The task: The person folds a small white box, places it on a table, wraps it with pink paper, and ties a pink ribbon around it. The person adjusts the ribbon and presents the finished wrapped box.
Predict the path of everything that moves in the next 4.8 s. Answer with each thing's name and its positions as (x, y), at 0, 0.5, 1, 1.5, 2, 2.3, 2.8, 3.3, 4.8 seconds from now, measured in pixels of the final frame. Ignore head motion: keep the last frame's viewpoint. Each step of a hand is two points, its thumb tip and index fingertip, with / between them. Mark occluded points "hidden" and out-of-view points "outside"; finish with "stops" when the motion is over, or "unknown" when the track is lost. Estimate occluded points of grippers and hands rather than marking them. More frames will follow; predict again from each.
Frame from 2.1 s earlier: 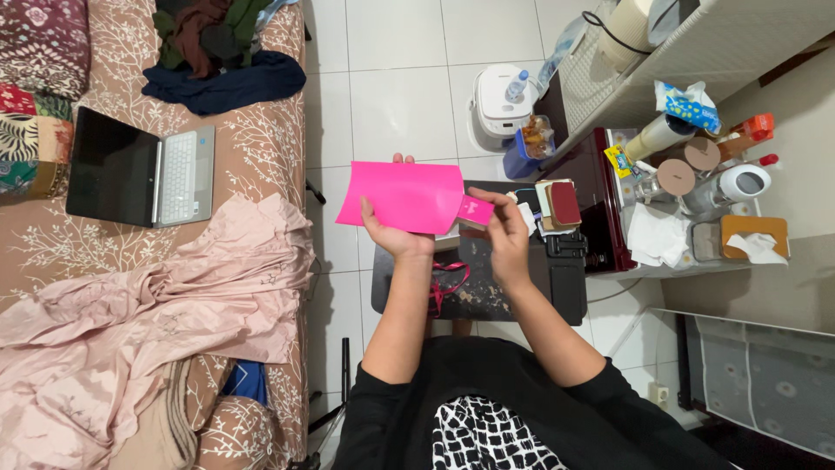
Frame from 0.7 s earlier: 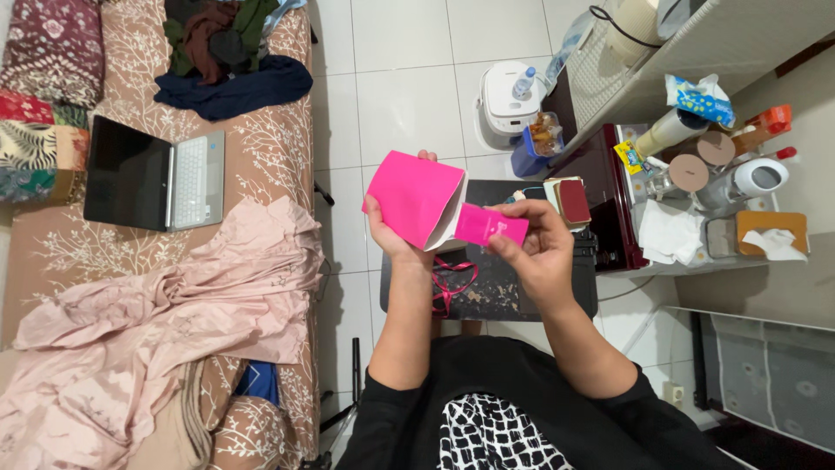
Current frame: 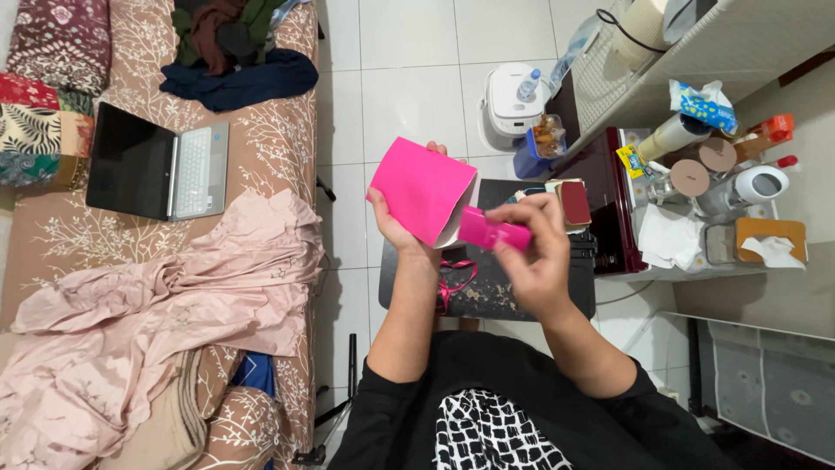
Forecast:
pink pillow box: (423, 191) (419, 188) (424, 190) (408, 189) (410, 190) (426, 191) (428, 197) (427, 196) (458, 182)
small pink carton: (494, 232) (505, 260) (485, 242) (523, 239) (523, 249) (505, 251) (509, 204) (499, 204) hidden
flat pink Barbie packet: hidden hidden hidden (482, 192) (488, 205) (485, 210) (474, 221) (478, 229) hidden
left hand: (367, 188)/(409, 146) (359, 203)/(397, 145) (372, 206)/(400, 154) (359, 195)/(393, 157) (354, 195)/(389, 152) (372, 196)/(403, 152) (375, 200)/(412, 160) (373, 200)/(409, 157) (413, 188)/(442, 172)
right hand: (501, 240)/(498, 219) (489, 217)/(488, 207) (474, 212)/(470, 205) (507, 200)/(501, 188) (508, 209)/(501, 201) (496, 209)/(493, 211) (517, 212)/(517, 189) (495, 209)/(496, 187) (493, 198)/(496, 185)

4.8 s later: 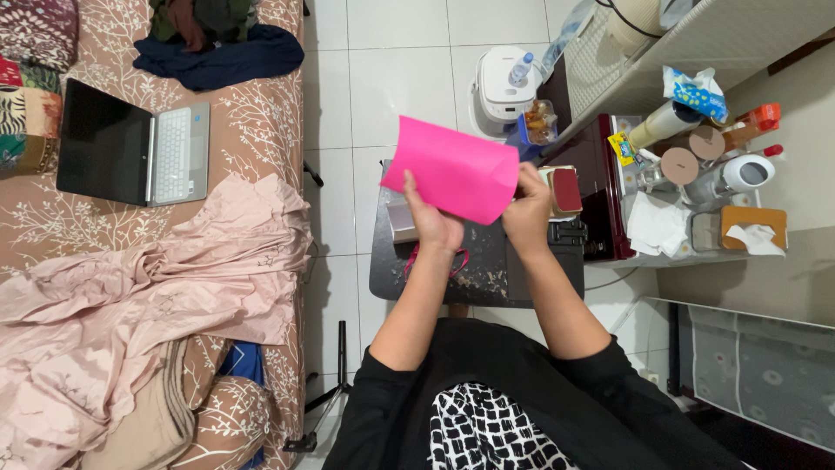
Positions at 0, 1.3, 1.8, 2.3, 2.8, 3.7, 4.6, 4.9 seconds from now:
pink pillow box: (453, 170) (461, 202) (464, 205) (468, 210) (459, 214) (429, 192) (428, 188) (418, 188)
small white gift box: (406, 222) (406, 222) (406, 222) (406, 222) (406, 222) (412, 205) (418, 209) (423, 209)
left hand: (407, 175)/(436, 159) (480, 180)/(461, 170) (461, 169)/(455, 163) (467, 167)/(453, 163) (457, 166)/(458, 158) (408, 222)/(394, 200) (406, 232)/(394, 193) (412, 230)/(395, 195)
right hand: (488, 187)/(491, 173) (501, 174)/(515, 158) (478, 205)/(475, 176) (479, 202)/(487, 166) (463, 219)/(474, 176) (468, 200)/(477, 206) (454, 204)/(473, 201) (433, 208)/(453, 205)

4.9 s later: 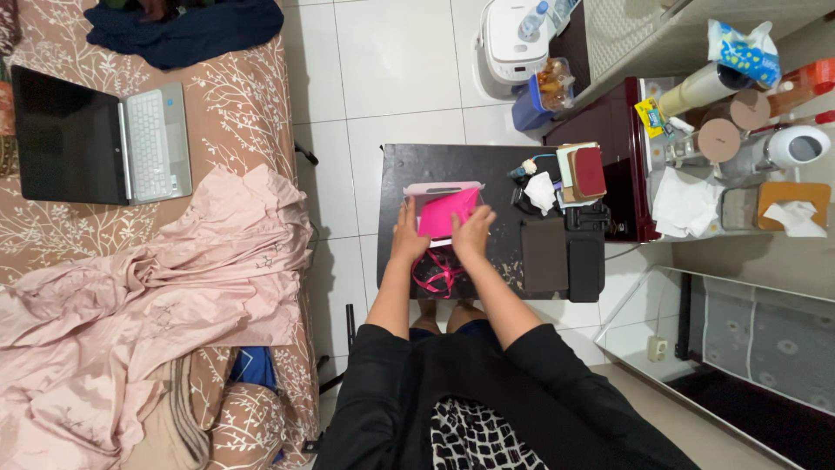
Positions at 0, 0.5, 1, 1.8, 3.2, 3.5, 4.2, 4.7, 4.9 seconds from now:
left hand: (430, 233)/(409, 195) (430, 234)/(409, 194) (404, 229)/(391, 194) (467, 217)/(473, 193) (481, 212)/(481, 215) (481, 216)/(481, 217) (482, 215)/(481, 216) (484, 214)/(483, 213) (467, 228)/(462, 200)
right hand: (453, 213)/(476, 209) (462, 207)/(469, 201) (514, 222)/(510, 203) (494, 229)/(485, 210) (493, 218)/(505, 204) (493, 215)/(506, 204) (494, 213)/(516, 208) (492, 219)/(507, 202) (488, 220)/(491, 212)

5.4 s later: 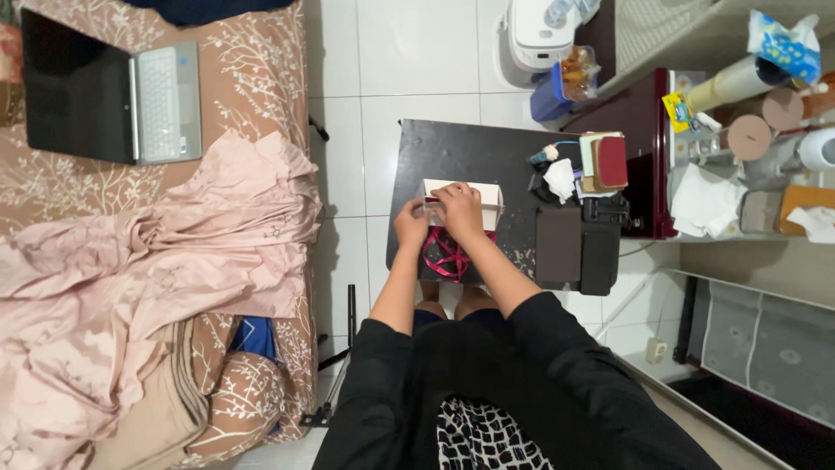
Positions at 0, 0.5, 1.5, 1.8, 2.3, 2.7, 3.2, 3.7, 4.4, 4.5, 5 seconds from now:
pink ribbon: (446, 255) (446, 255) (446, 255) (458, 253) (463, 250) (523, 214) (576, 228) (564, 213) (561, 203) (559, 197) (512, 207)
left hand: (427, 209)/(421, 199) (423, 206)/(421, 200) (429, 205)/(424, 194) (430, 199)/(429, 197) (450, 242)/(441, 218) (496, 235)/(495, 234) (436, 219)/(432, 224) (366, 201)/(369, 215) (525, 216)/(523, 212) (515, 213)/(517, 208) (509, 191)/(506, 172)
right hand: (436, 209)/(433, 193) (434, 203)/(435, 203) (446, 205)/(452, 188) (479, 260)/(475, 257) (484, 259)/(489, 256) (576, 216)/(585, 190) (741, 189)/(772, 163) (758, 197)/(786, 184) (599, 163)/(616, 144) (598, 163)/(614, 142) (498, 226)/(499, 211)

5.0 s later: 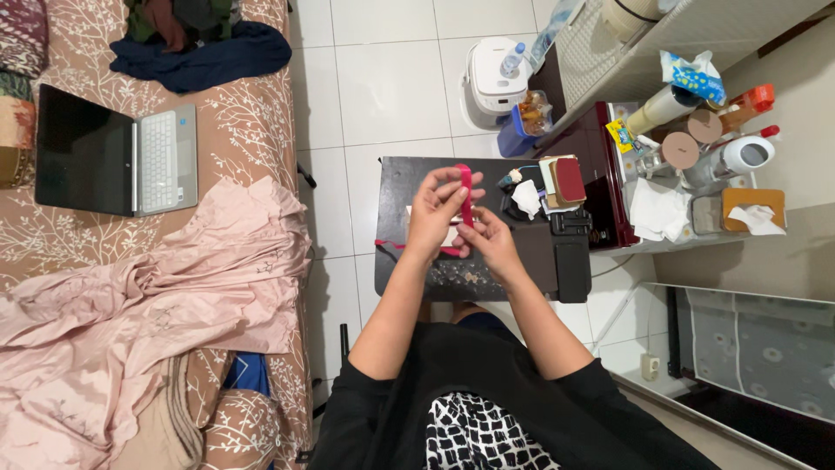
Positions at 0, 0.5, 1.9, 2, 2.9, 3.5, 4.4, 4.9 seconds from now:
small white gift box: (441, 230) (441, 230) (506, 175) (529, 174) (430, 227) stops
pink ribbon: (466, 202) (476, 201) (517, 194) (505, 194) (423, 267) (424, 253) (424, 263) (457, 198)
left hand: (463, 191)/(459, 176) (462, 198)/(459, 192) (514, 202)/(517, 196) (499, 199)/(504, 191) (418, 273)/(410, 263) (415, 266)/(413, 259) (407, 276)/(402, 274) (436, 255)/(434, 262)
right hand: (461, 227)/(461, 216) (488, 208)/(479, 202) (526, 180)/(530, 175) (549, 174)/(553, 170) (442, 228)/(441, 224) (467, 196)/(457, 183) (481, 186)/(479, 182) (459, 190)/(463, 184)

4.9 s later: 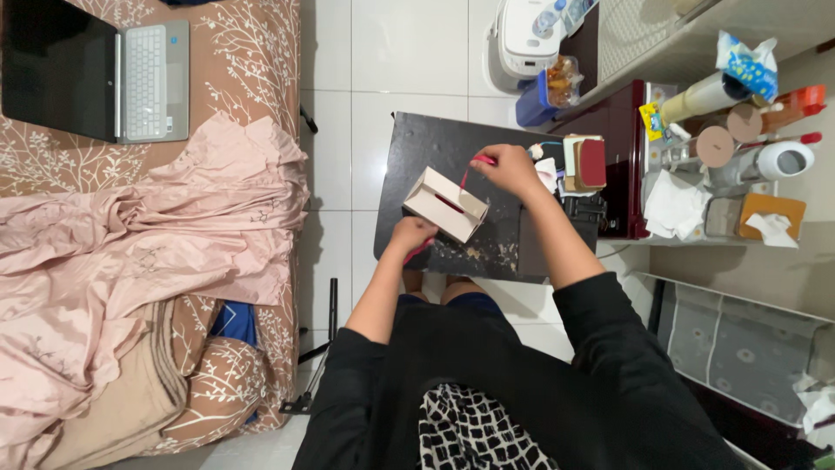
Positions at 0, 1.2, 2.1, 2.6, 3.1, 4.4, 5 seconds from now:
pink ribbon: (468, 174) (451, 204) (445, 211) (445, 213) (441, 206) (435, 218) (439, 211)
left hand: (437, 228)/(433, 235) (438, 208)/(429, 215) (444, 212)/(440, 203) (443, 213)/(436, 214) (419, 217)/(424, 217) (422, 273)/(409, 265) (409, 227)/(409, 227)
right hand: (473, 166)/(477, 160) (452, 209)/(451, 202) (446, 209)/(440, 204) (448, 209)/(445, 201) (451, 205)/(449, 198) (457, 204)/(448, 190) (437, 232)/(432, 240)

